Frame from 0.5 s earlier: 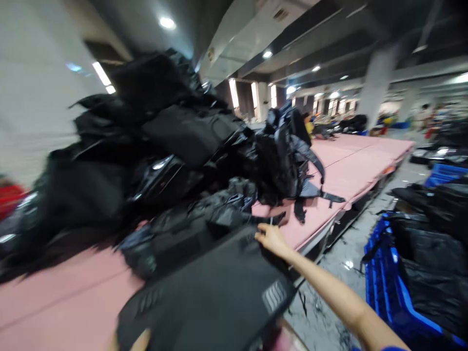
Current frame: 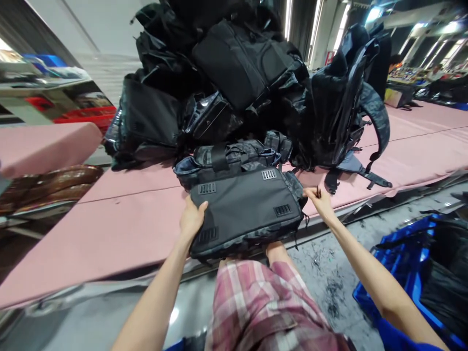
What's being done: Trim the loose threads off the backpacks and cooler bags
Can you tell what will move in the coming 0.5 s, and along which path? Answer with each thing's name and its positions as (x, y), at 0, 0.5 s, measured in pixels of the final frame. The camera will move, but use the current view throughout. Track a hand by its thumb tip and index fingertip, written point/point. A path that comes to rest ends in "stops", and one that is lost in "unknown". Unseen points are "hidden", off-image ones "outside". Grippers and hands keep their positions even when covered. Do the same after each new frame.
small thread snips: (318, 193) (321, 206)
right hand: (307, 189)/(304, 190) (309, 204)/(308, 207)

